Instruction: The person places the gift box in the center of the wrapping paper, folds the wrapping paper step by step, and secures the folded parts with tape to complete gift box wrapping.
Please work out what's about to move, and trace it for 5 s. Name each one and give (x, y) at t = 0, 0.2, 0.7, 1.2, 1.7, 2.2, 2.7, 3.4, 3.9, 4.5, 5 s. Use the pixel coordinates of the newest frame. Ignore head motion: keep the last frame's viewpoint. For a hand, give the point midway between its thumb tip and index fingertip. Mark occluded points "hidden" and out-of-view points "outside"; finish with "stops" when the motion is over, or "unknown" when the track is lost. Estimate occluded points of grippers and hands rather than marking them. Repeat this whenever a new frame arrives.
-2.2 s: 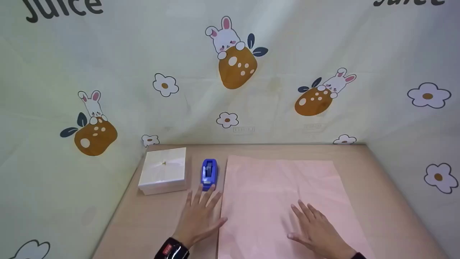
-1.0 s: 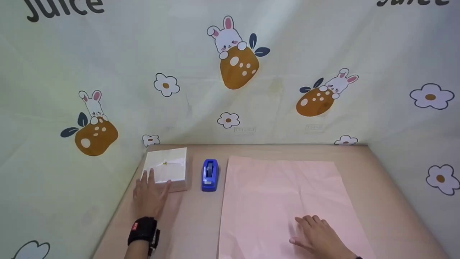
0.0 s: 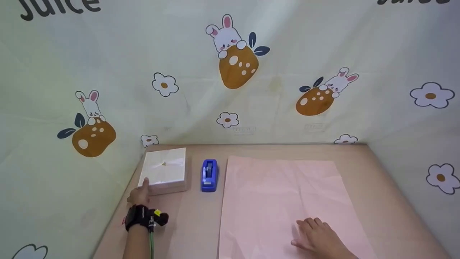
white gift box with ribbon: (164, 170) (164, 170) (164, 170) (166, 169) (165, 171) (170, 170) (192, 168) (227, 177) (253, 190) (264, 196) (278, 200)
left hand: (141, 188) (143, 189) (142, 188) (146, 185) (142, 186) (146, 184) (163, 182) (197, 188) (221, 200) (234, 210) (250, 219)
right hand: (292, 234) (292, 235) (294, 234) (295, 233) (296, 233) (295, 231) (291, 227) (273, 206) (276, 203) (284, 204) (297, 203)

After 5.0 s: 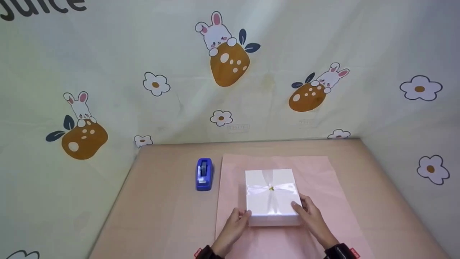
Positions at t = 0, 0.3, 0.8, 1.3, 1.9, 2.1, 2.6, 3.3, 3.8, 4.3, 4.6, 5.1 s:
left hand: (246, 216) (250, 219) (252, 221) (253, 222) (253, 223) (252, 221) (256, 204) (274, 213) stops

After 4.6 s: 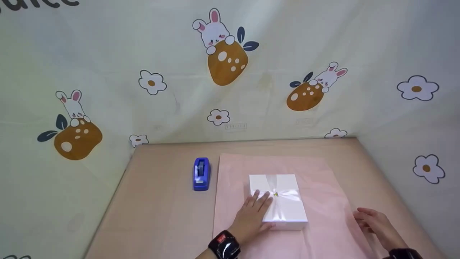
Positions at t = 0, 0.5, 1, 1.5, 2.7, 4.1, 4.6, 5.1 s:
right hand: (353, 212) (350, 214) (330, 204) (308, 204) (280, 210) unknown

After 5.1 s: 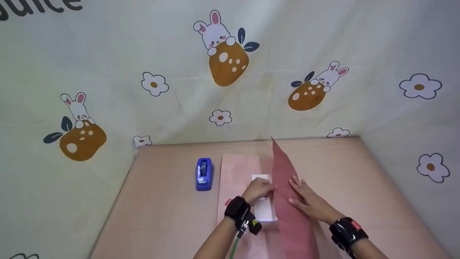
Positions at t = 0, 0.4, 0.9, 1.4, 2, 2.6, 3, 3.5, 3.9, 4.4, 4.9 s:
left hand: (273, 192) (271, 192) (274, 187) (277, 190) (273, 189) (214, 197) (220, 207) (237, 196) (253, 194) (245, 189) (246, 176)
right hand: (287, 192) (281, 192) (277, 194) (276, 196) stops

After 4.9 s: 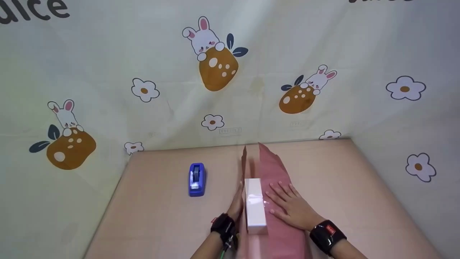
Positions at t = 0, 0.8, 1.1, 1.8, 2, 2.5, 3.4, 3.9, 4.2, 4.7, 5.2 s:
left hand: (239, 180) (253, 197) (254, 203) (257, 205) (257, 207) (258, 207) (248, 218) (246, 233) (228, 216) (188, 189) (191, 186)

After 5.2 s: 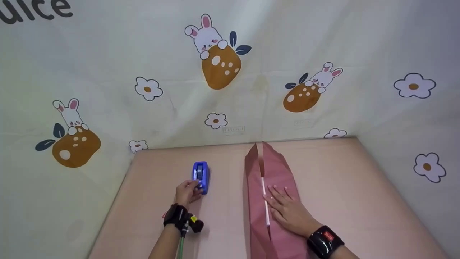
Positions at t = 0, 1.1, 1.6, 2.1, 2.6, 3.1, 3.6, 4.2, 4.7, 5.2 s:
piece of clear tape: hidden (199, 189) (199, 193) (199, 193) (205, 195) (254, 198) (265, 202) stops
left hand: (195, 184) (195, 195) (196, 196) (196, 198) (203, 197) (250, 199) (263, 202) (265, 203) stops

